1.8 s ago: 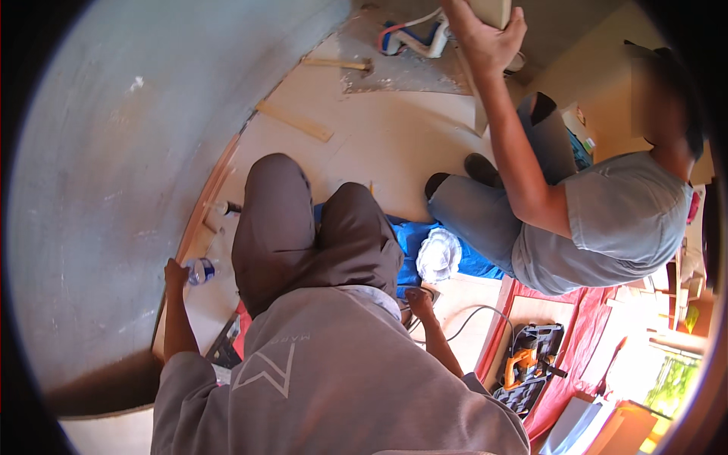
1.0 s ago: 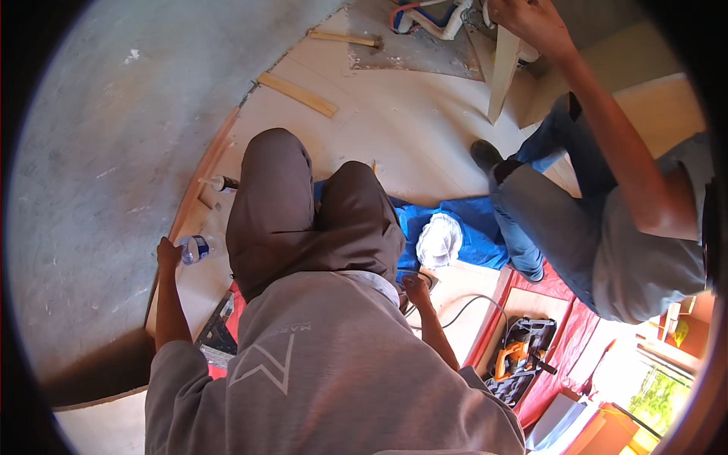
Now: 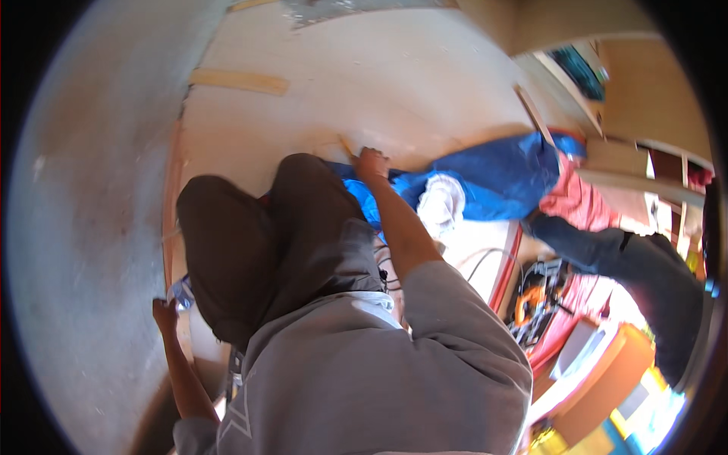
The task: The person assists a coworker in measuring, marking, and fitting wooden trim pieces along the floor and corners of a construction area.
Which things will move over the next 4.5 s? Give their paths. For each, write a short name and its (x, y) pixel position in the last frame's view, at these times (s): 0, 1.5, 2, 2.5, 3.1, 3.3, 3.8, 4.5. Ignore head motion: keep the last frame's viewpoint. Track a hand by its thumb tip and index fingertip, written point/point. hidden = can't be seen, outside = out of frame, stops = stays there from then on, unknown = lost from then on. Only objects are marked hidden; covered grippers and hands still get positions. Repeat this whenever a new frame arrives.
white cap: (440, 202) (448, 187) (452, 212) (506, 308) (460, 453) outside (336, 454) outside
yellow pencil: (346, 146) (451, 191) (468, 203) (535, 303) outside outside outside outside
left hand: (173, 300)/(165, 304) (177, 305)/(169, 300) (189, 309)/(176, 309) (194, 301)/(177, 295) (87, 278)/(95, 257) (178, 144)/(170, 136) (554, 384)/(551, 333) (456, 342)/(424, 249)
right hand: (355, 157)/(366, 155) (439, 200)/(454, 203) (453, 217)/(472, 214) (507, 320)/(529, 315) outside outside (308, 454)/(296, 451) outside

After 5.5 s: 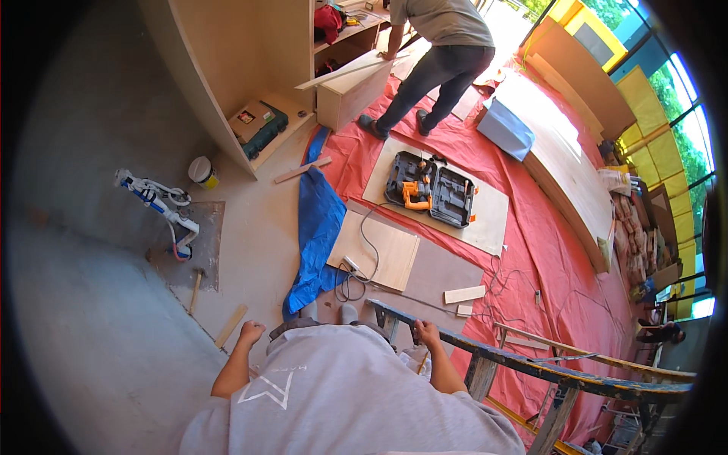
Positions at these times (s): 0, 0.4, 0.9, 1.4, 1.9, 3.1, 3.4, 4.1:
left hand: (264, 328)/(261, 329) (257, 335)/(256, 336) (255, 328)/(253, 328) (256, 337)/(255, 341) (263, 345)/(261, 347) (273, 368)/(272, 368) (274, 364)/(271, 362) (266, 360)/(261, 356)
right hand: (416, 321)/(416, 328) (405, 324)/(404, 331) (407, 329)/(405, 336) (409, 329)/(406, 337) (410, 315)/(409, 324) (396, 296)/(399, 305) (403, 309)/(405, 320) (398, 308)/(399, 318)

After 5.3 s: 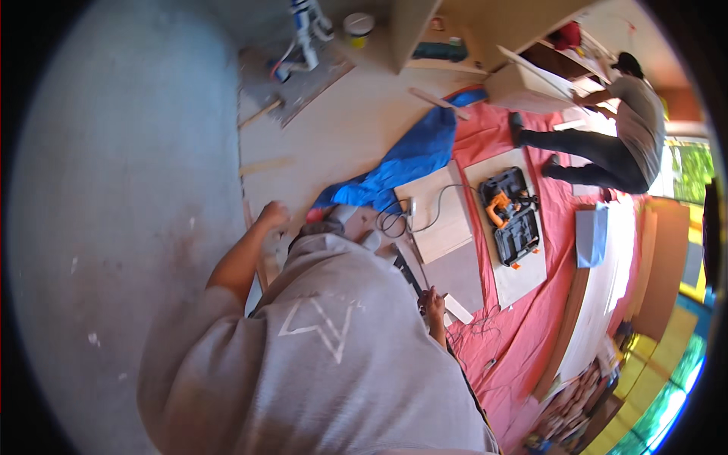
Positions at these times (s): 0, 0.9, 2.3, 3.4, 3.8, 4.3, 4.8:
yellow pencil: hidden hidden hidden hidden (402, 337) (397, 331) (441, 271)
left hand: (290, 218)/(285, 213) (293, 228)/(292, 222) (284, 229)/(282, 220) (266, 260)/(265, 254) (315, 196)/(313, 190) (299, 223)/(296, 217) (273, 266)/(274, 263)
right hand: (434, 286)/(424, 294) (434, 289)/(425, 298) (431, 288)/(422, 296) (416, 303)/(412, 309) (392, 341)/(391, 345) (396, 337)/(396, 344) (437, 279)/(440, 279)

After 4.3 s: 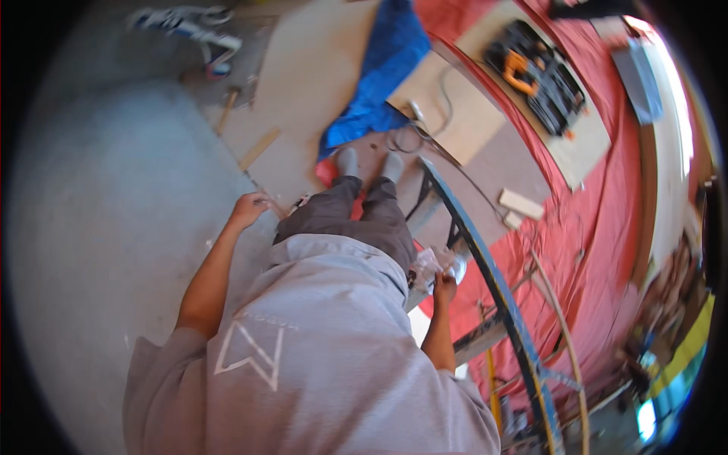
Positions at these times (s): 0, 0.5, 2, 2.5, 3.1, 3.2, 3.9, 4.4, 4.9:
yellow pencil: (439, 264) (453, 185) (431, 211) (433, 230) (412, 168) (398, 166) (397, 148) (406, 159) (405, 157)
left hand: (267, 206)/(265, 201) (276, 251)/(278, 247) (244, 210)/(242, 205) (265, 202)/(263, 193) (289, 255)/(287, 253) (286, 252)/(284, 248) (302, 266)/(298, 263) (297, 259)/(292, 256) (300, 255)/(295, 252)
right hand: (439, 272)/(443, 279) (450, 197)/(455, 195) (426, 218)/(427, 215) (427, 228)/(429, 237) (408, 173)/(415, 180) (396, 171)/(404, 179) (395, 154)/(406, 159) (405, 164)/(416, 170) (405, 164)/(417, 170)

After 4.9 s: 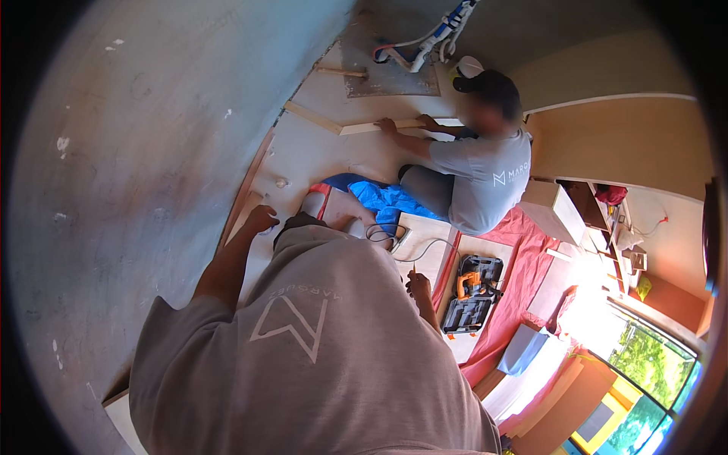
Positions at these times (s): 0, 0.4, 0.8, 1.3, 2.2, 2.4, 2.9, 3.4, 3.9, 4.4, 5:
yellow pencil: (414, 268) (415, 267) (413, 268) (412, 267) (420, 278) (422, 275) (415, 274) (414, 275) (413, 276) (407, 280) (399, 285)
left hand: (277, 224)/(273, 217) (277, 224)/(273, 217) (276, 224)/(272, 216) (276, 224)/(272, 216) (283, 227)/(278, 221) (286, 228)/(280, 223) (279, 222)/(275, 215) (279, 226)/(274, 219) (278, 223)/(274, 217) (266, 241)/(261, 237) (269, 178)/(268, 177)
right hand: (412, 272)/(408, 279) (413, 269)/(410, 275) (411, 270)/(409, 276) (410, 270)/(408, 276) (418, 280)/(416, 288) (419, 278)/(417, 286) (412, 276)/(411, 283) (411, 278)/(410, 286) (411, 278)/(410, 287) (397, 286)/(401, 296) (395, 286)/(389, 292)

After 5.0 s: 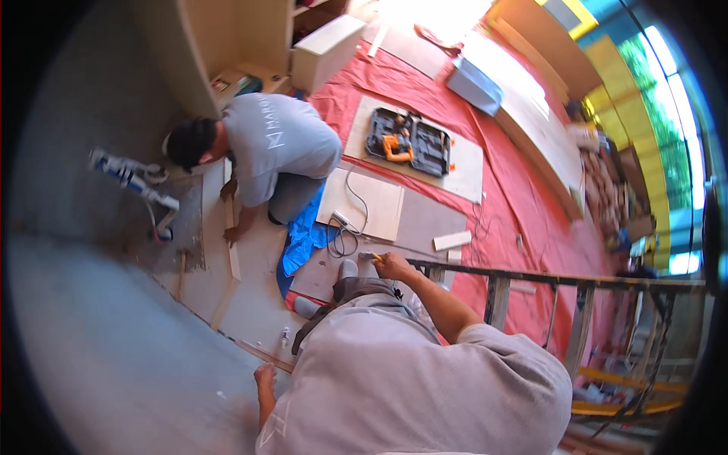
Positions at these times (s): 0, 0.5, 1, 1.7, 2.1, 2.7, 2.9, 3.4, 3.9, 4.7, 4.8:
yellow pencil: (374, 257) (407, 263) (425, 240) (450, 212) (463, 116) hidden hidden hidden hidden (418, 15) (398, 3)
left hand: (273, 366)/(272, 365) (264, 287)/(260, 283) (278, 271)/(272, 269) (337, 163)/(332, 163) (339, 123)/(335, 126) (333, 109)/(329, 113) (331, 101)/(327, 105) (327, 40)/(322, 43) (368, 26)/(363, 29) (348, 21)/(347, 24) (351, 24)/(350, 27)
right hand: (375, 262)/(381, 266) (403, 265)/(403, 274) (430, 232)/(416, 240) (456, 208)/(447, 212) (459, 113)/(458, 123) (445, 140)/(442, 149) (439, 118)/(436, 127) (431, 106)/(428, 111) (441, 37)/(440, 42) (415, 14)/(416, 18) (394, 2)/(396, 7)

